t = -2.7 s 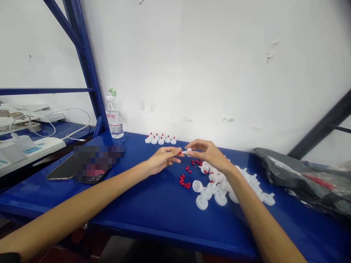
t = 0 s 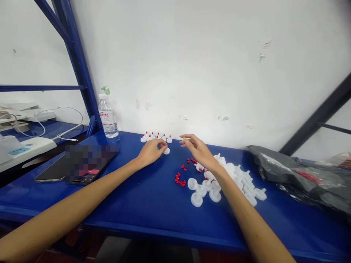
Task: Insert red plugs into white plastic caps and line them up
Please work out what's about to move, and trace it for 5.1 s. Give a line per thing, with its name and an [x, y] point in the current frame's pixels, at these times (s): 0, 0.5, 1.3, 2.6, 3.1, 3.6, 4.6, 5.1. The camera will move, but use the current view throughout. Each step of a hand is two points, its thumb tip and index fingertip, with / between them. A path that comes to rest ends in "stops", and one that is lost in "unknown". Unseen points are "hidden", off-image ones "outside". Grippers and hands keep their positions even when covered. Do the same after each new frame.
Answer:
white plastic nozzle cap: [167, 150] [164, 149] [164, 142] stops
small red plug: [166, 145] [165, 144] [164, 137] stops
white plastic nozzle cap: hidden hidden hidden [197, 161] [196, 158] [190, 154] [188, 147] [186, 147]
left hand: [169, 148]/[168, 147] [175, 164]/[173, 158] [174, 159]/[175, 153] [180, 168]/[182, 169] [179, 163]/[181, 164] [182, 156]/[182, 156] [182, 154]/[184, 153] [181, 153]/[183, 147]
right hand: [184, 139]/[181, 138] [184, 140]/[178, 141] [183, 143]/[181, 149] [192, 161]/[193, 159] [190, 157]/[192, 154] [187, 148]/[186, 153] [186, 141]/[185, 145] [185, 142]/[183, 145]

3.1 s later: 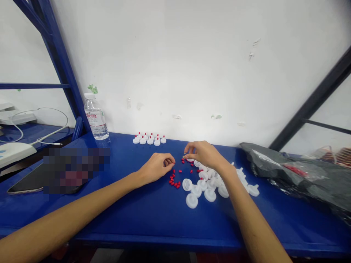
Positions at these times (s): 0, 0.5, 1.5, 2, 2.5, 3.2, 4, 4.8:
white plastic nozzle cap: [190, 159] [184, 155] [181, 148] [180, 148] [179, 152] [173, 155] [167, 155] [170, 159]
left hand: [173, 164]/[176, 165] [176, 157]/[176, 156] [176, 155]/[177, 153] [174, 154]/[176, 148] [175, 153]/[179, 147] [174, 149]/[177, 158] [171, 147]/[172, 158] [164, 147]/[163, 158]
right hand: [184, 157]/[186, 155] [180, 148]/[180, 154] [179, 141]/[179, 146] [178, 142]/[177, 146] [180, 148]/[176, 140] [181, 152]/[169, 146] [172, 158]/[170, 154] [171, 166]/[172, 150]

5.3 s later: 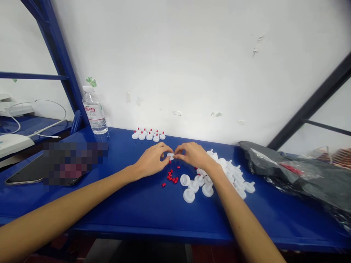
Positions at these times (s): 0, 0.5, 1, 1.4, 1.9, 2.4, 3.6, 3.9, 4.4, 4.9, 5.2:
white plastic nozzle cap: [171, 156] [169, 154] [170, 156] [170, 157] [169, 158] hidden [165, 141] stops
small red plug: hidden hidden hidden hidden [170, 152] hidden [165, 135] [162, 133] stops
left hand: [170, 157]/[174, 155] [166, 160]/[174, 155] [166, 157]/[175, 154] [170, 156]/[175, 154] [168, 159]/[178, 151] [171, 165]/[180, 165] [170, 155]/[174, 149] [169, 152]/[172, 146] [175, 171]/[177, 167] [174, 169]/[173, 170] [174, 169]/[173, 170]
right hand: [175, 157]/[174, 156] [174, 155]/[175, 157] [172, 155]/[176, 158] [173, 157]/[178, 161] [175, 157]/[176, 160] [180, 146]/[183, 153] [176, 148]/[179, 154] [178, 147]/[181, 154] [191, 155]/[192, 152] [192, 158]/[195, 157] [191, 157]/[195, 156]

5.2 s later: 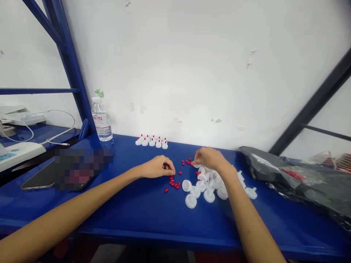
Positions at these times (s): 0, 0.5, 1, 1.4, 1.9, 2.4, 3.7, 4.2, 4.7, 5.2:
white plastic nozzle cap: hidden [188, 156] [184, 159] [183, 157] [179, 154] [178, 151] [170, 155] [165, 151] [152, 148] hidden
small red plug: hidden hidden [174, 176] [174, 164] [174, 158] [174, 153] [172, 151] [167, 146] [156, 147] hidden
left hand: [176, 174]/[175, 176] [172, 176]/[173, 177] [175, 178]/[177, 176] [175, 165]/[175, 164] [175, 159]/[177, 158] [174, 156]/[176, 154] [173, 151]/[175, 156] [167, 143]/[170, 145] [159, 150]/[158, 150] [140, 145]/[140, 137]
right hand: [193, 163]/[197, 162] [185, 153]/[190, 157] [180, 157]/[184, 158] [180, 155]/[181, 156] [177, 151]/[176, 155] [177, 146]/[176, 149] [174, 146]/[177, 159] stops

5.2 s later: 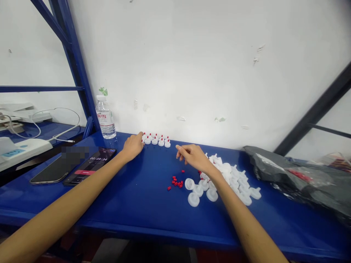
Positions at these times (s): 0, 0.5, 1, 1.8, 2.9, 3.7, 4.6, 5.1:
white plastic nozzle cap: hidden hidden hidden [198, 160] [197, 155] [183, 150] [181, 149] [178, 152]
small red plug: hidden hidden hidden hidden [187, 160] [175, 151] [176, 148] hidden
left hand: [143, 143]/[143, 135] [143, 142]/[141, 134] [150, 138]/[146, 126] [141, 141]/[136, 133] [181, 166]/[187, 163] [175, 148]/[174, 149] [174, 150]/[178, 146] [175, 150]/[178, 153]
right hand: [177, 146]/[178, 159] [176, 147]/[178, 160] [184, 149]/[185, 154] [195, 153]/[196, 154] [192, 149]/[196, 151] [179, 153]/[180, 145] [178, 152]/[179, 146] [176, 154]/[176, 147]

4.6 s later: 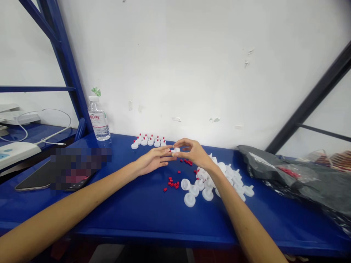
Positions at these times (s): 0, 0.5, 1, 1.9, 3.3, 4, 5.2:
white plastic nozzle cap: [176, 150] [173, 153] [173, 154] [148, 147] [143, 145] stops
small red plug: [171, 149] hidden hidden hidden [143, 141] stops
white plastic nozzle cap: hidden hidden hidden hidden hidden [197, 168] [188, 152]
left hand: [169, 151]/[174, 147] [170, 152]/[173, 153] [171, 152]/[174, 154] [147, 144]/[147, 144] [174, 170]/[175, 170] [176, 178]/[173, 178] [165, 169]/[164, 174]
right hand: [173, 153]/[174, 147] [171, 155]/[171, 148] [172, 157]/[171, 149] [175, 147]/[175, 149] [192, 152]/[192, 152] [193, 166]/[199, 168] [188, 149]/[190, 152]

